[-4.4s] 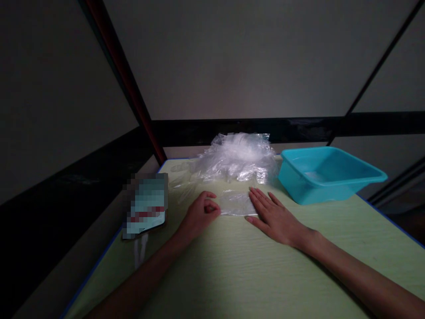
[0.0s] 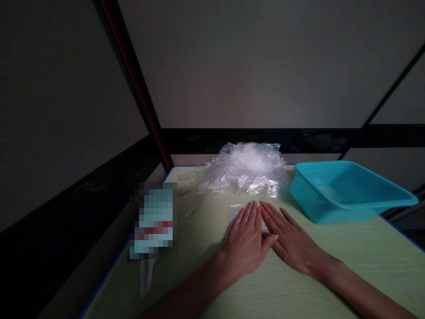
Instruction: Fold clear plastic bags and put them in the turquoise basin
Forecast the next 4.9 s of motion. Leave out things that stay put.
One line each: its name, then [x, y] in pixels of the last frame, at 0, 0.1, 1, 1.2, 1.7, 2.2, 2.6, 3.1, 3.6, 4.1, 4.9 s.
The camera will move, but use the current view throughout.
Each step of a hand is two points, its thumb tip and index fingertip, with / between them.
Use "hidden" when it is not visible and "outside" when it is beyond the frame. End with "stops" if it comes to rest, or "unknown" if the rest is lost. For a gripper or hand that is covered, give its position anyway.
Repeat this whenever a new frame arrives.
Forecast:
folded clear plastic bag: [259, 218] [260, 218] [256, 219] [253, 219] [248, 220] [253, 219] [252, 219] [250, 221] [261, 235] [259, 228] [257, 228]

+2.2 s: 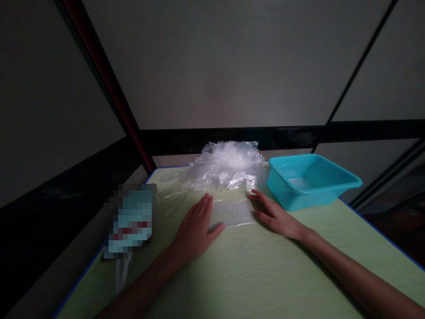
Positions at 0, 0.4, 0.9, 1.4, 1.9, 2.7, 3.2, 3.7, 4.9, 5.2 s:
folded clear plastic bag: [231, 213] [231, 213] [229, 215] [235, 226] [234, 219] [234, 220] stops
left hand: [221, 225]/[212, 199] [220, 228]/[215, 200] [208, 222]/[211, 200] [226, 244]/[240, 225] [245, 290]/[257, 240] unknown
right hand: [256, 212]/[250, 191] [261, 211]/[249, 193] [262, 215]/[250, 196] [261, 234]/[266, 227] [271, 249]/[261, 250] [271, 246]/[261, 249] [269, 249]/[257, 244] [269, 249]/[257, 246] [260, 239]/[262, 244] [260, 240]/[261, 244]

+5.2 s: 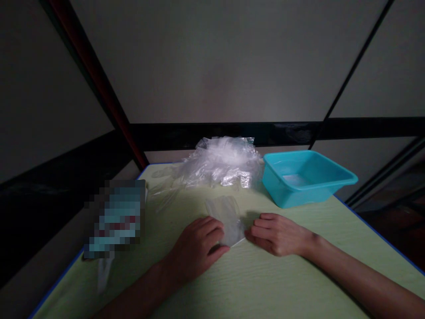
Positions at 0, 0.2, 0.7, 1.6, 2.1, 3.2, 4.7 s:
folded clear plastic bag: [226, 221] [227, 221] [229, 221] [229, 215] [229, 210] [228, 207] [222, 209]
left hand: [227, 247]/[224, 242] [226, 248]/[224, 241] [229, 258]/[227, 233] [221, 228]/[225, 234] [216, 209]/[212, 201] [219, 218]/[209, 199] [214, 219]/[222, 206]
right hand: [252, 238]/[254, 242] [251, 240]/[251, 240] [250, 233]/[241, 231] [247, 228]/[244, 212] [234, 203]/[237, 196] [233, 197]/[239, 189] [222, 228]/[221, 199]

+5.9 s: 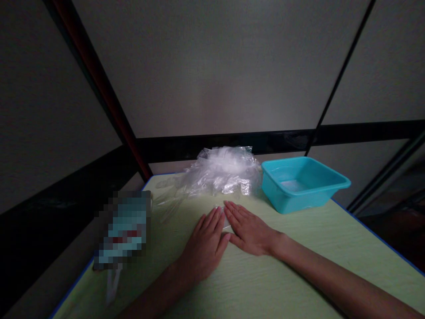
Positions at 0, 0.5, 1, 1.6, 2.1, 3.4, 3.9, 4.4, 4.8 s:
right hand: [225, 237]/[224, 210] [232, 239]/[232, 207] [242, 219]/[245, 221] [243, 222]/[247, 226] [230, 228]/[223, 205] [228, 231]/[224, 208] stops

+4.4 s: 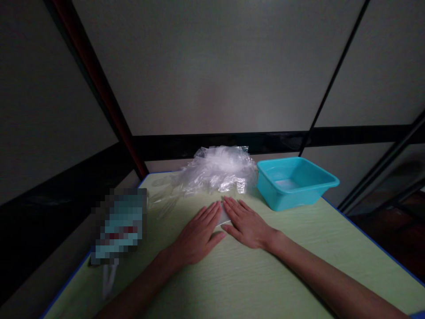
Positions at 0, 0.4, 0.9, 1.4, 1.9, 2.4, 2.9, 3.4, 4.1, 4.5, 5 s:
folded clear plastic bag: [224, 215] [224, 216] [226, 215] [225, 216] [225, 214] [226, 213] [226, 212] [226, 214] [227, 216] [229, 207] [220, 218]

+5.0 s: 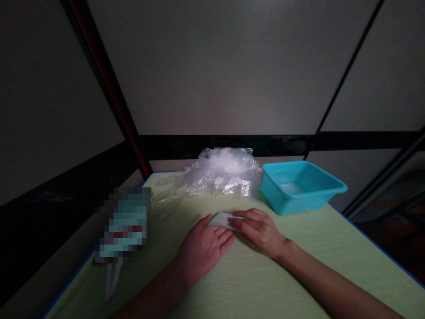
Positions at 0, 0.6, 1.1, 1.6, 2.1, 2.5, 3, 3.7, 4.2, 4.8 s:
folded clear plastic bag: [224, 221] [226, 233] [232, 251] [231, 238] [230, 234] [248, 198] [308, 164] [310, 184] [291, 203] [279, 195]
turquoise plastic basin: [300, 187] [300, 187] [300, 187] [300, 187] [300, 187] [300, 187] [296, 189] [305, 203] [299, 210] [294, 214]
left hand: [211, 215]/[236, 219] [219, 221]/[228, 215] [228, 231]/[241, 229] [233, 238]/[246, 237] [232, 237]/[246, 239] [248, 237]/[262, 252] [275, 177]/[272, 183] [272, 189]/[271, 187] [269, 200]/[272, 195] [258, 202]/[262, 198]
right hand: [238, 230]/[229, 227] [240, 222]/[231, 208] [244, 226]/[221, 225] [238, 218]/[223, 214] [236, 219]/[225, 218] [254, 196]/[241, 187] [316, 158]/[303, 153] [321, 183]/[305, 174] [293, 199]/[288, 197] [290, 196]/[278, 196]

